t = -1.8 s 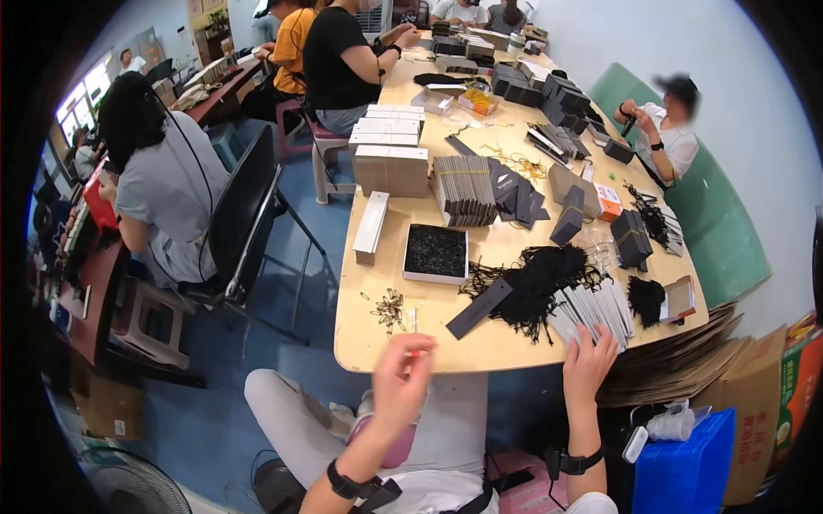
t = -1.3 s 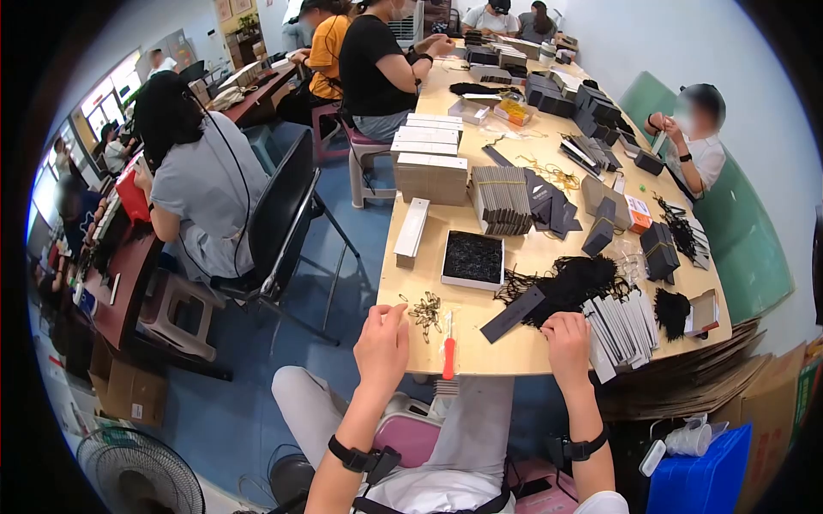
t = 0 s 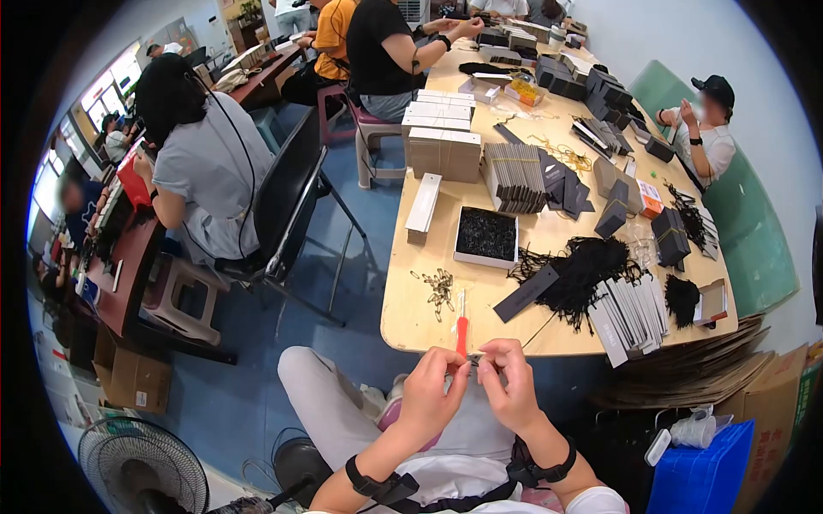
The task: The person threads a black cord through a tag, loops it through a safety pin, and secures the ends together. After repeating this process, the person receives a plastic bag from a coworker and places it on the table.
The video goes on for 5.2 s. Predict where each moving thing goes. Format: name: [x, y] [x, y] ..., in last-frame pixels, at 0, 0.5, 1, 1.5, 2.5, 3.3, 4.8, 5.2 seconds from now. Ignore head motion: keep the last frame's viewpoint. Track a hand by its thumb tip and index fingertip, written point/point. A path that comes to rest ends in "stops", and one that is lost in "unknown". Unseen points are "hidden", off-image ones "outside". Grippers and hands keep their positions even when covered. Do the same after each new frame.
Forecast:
black cord: [517, 352] [512, 354] [516, 351] [515, 349] [517, 341] [509, 350] [440, 343] [480, 383]
small safety pin: [469, 361] [470, 368] [474, 372] [473, 367] [464, 355] [463, 354] [367, 336] hidden
left hand: [466, 368]/[459, 364] [468, 374]/[464, 366] [473, 377]/[472, 370] [471, 372]/[469, 370] [456, 356]/[450, 357] [455, 352]/[452, 354] [352, 325]/[353, 328] [438, 385]/[442, 384]
right hand: [483, 365]/[488, 349] [481, 367]/[483, 362] [481, 371]/[483, 368] [482, 367]/[482, 364] [481, 356]/[482, 354] [474, 363]/[471, 357] [546, 321]/[550, 312] [525, 395]/[522, 387]

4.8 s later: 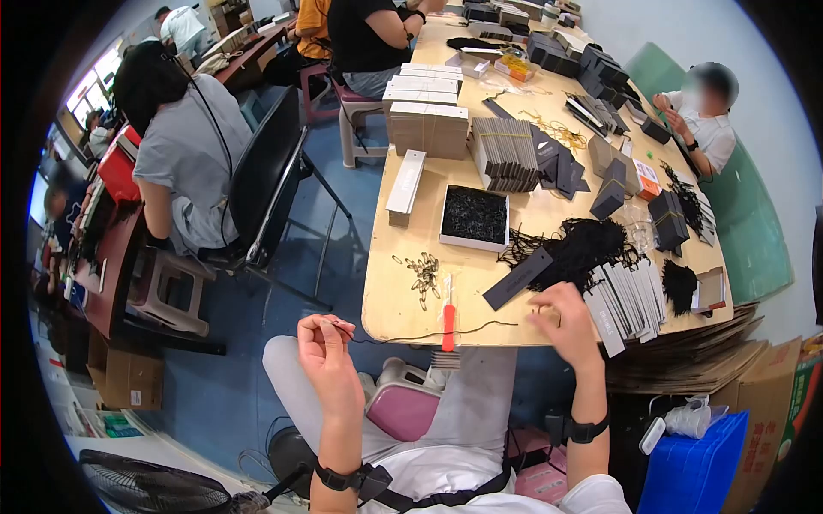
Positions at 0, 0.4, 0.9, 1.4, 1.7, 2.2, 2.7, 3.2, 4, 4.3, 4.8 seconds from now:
black cord: [424, 337] [468, 384] [478, 407] [485, 426] [480, 428] [472, 416] [467, 397] [462, 412] [464, 403] [459, 410] [459, 410]
small safety pin: [345, 332] hidden hidden hidden hidden hidden hidden hidden hidden hidden [440, 433]
left hand: [328, 320]/[330, 323] [423, 385]/[426, 385] [471, 410]/[464, 389] [480, 432]/[475, 401] [479, 429]/[474, 401] [465, 415]/[462, 401] [459, 404]/[461, 392] [468, 419]/[467, 415] [460, 412]/[461, 400] [462, 419]/[465, 416] [457, 416]/[463, 416]
right hand: [540, 310]/[544, 300] [517, 396]/[514, 389] [499, 419]/[485, 408] [495, 429]/[491, 413] [487, 433]/[487, 419] [485, 416]/[487, 409] [476, 406]/[480, 400] [477, 410]/[479, 405] [476, 409]/[480, 402] [474, 407]/[475, 403] [477, 411]/[472, 404]

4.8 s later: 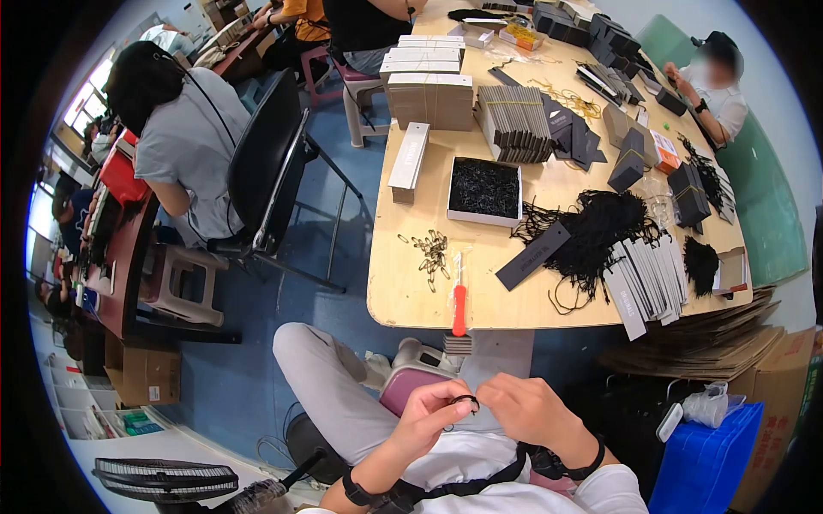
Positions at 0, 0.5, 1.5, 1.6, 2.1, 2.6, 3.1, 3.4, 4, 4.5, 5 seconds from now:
black cord: [469, 401] [468, 400] [468, 379] [469, 377] [471, 377] [474, 380] [475, 381] [473, 379] [474, 374] [471, 373] [472, 361]
left hand: [467, 408]/[474, 408] [465, 407]/[471, 406] [467, 383]/[465, 377] [468, 380]/[465, 375] [472, 382]/[470, 375] [474, 385]/[477, 379] [477, 389]/[481, 382] [475, 387]/[473, 375] [475, 379]/[471, 372] [468, 378]/[469, 365] [470, 366]/[475, 360]
right hand: [489, 402]/[484, 395] [490, 398]/[483, 393] [484, 380]/[488, 376] [483, 380]/[486, 376] [490, 376]/[486, 372] [493, 382]/[487, 374] [496, 380]/[491, 374] [490, 385]/[484, 372] [488, 369]/[492, 367] [485, 373]/[487, 371] [486, 366]/[482, 363]

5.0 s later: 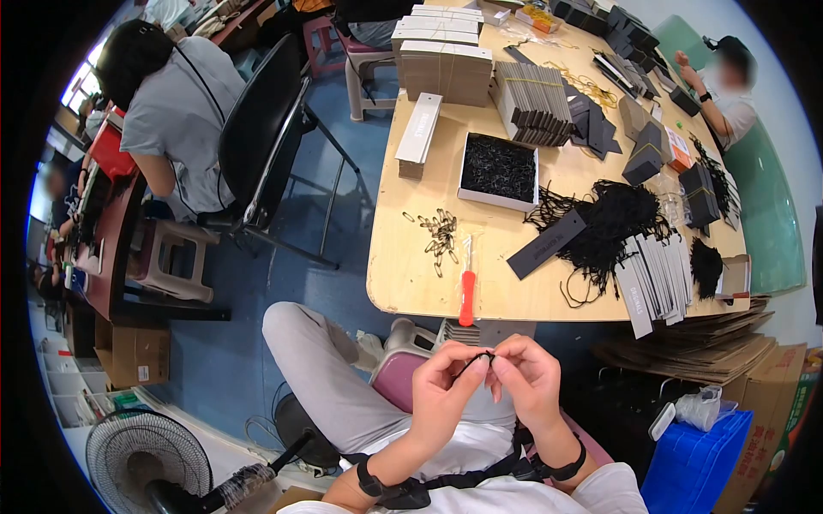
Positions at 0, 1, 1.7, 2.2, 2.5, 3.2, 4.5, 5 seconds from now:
black cord: [482, 356] [483, 290] [491, 294] [496, 312] [503, 337] [503, 338] [486, 328] [473, 341]
left hand: [481, 362]/[486, 355] [486, 294]/[496, 278] [494, 306]/[492, 288] [483, 314]/[484, 310] [495, 340]/[496, 338] [493, 341]/[493, 339] [475, 339]/[480, 333] [479, 348]/[475, 332]
right hand: [497, 362]/[492, 358] [514, 286]/[509, 276] [506, 287]/[509, 280] [510, 308]/[511, 290] [516, 328]/[509, 316] [514, 334]/[510, 321] [514, 317]/[516, 313] [494, 349]/[500, 342]

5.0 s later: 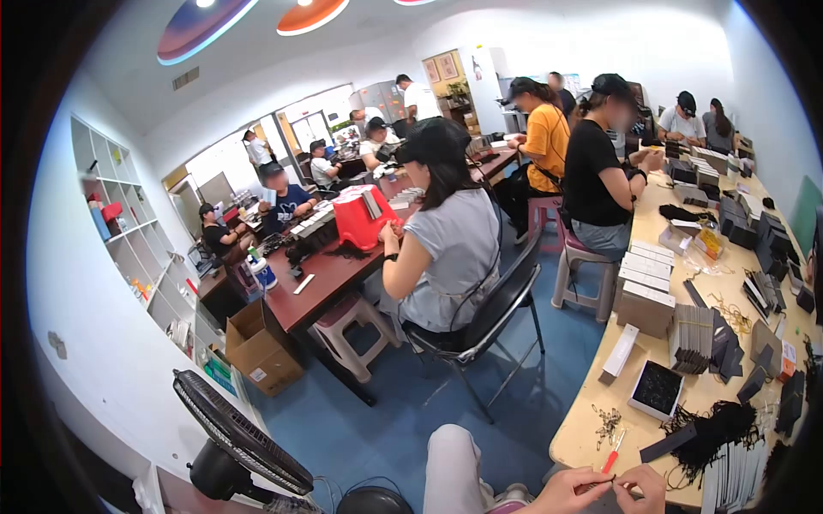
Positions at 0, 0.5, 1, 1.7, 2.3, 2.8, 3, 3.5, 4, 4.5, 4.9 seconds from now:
black cord: [608, 481] [590, 491] [565, 499] [568, 493] [570, 488] [564, 481] [563, 481] [530, 485] [447, 503] [449, 504] [459, 510]
plastic bag with blue face mask: hidden hidden [235, 225] [235, 225] [235, 225] [235, 225] [235, 225] [235, 225] [391, 422] [417, 451] [489, 471]
left hand: [608, 487]/[609, 478] [595, 496]/[596, 491] [570, 504]/[573, 503] [569, 504]/[572, 504] [568, 492]/[571, 495] [560, 483]/[565, 485] [560, 482]/[567, 483] [524, 488]/[530, 489] [448, 500]/[457, 500] [451, 504]/[455, 504] [456, 512]/outside
right hand: [619, 485]/[624, 482] [605, 489]/[608, 487] [578, 498]/[578, 497] [576, 500]/[576, 497] [578, 493]/[580, 489] [574, 485]/[576, 479] [577, 483]/[580, 476] [550, 477]/[552, 469] [434, 434]/[478, 396] [426, 461]/[436, 445] [488, 491]/[501, 467]

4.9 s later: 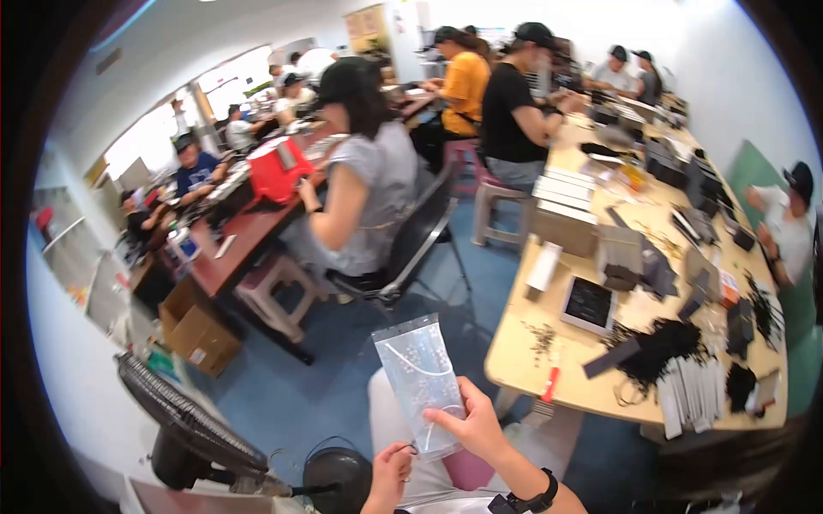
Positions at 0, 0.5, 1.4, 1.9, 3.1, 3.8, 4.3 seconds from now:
black cord: [409, 447] [459, 419] [469, 403] [475, 396] [487, 434] stops
plastic bag with blue face mask: [420, 384] [634, 282] outside outside hidden hidden hidden
left hand: [407, 450]/[412, 452] [458, 420]/[460, 424] [465, 400]/[467, 401] [471, 392]/[472, 399] [485, 436]/[490, 441] stops
right hand: [430, 415]/[437, 388] [631, 413]/[647, 394] outside outside [504, 432]/[500, 424] stops

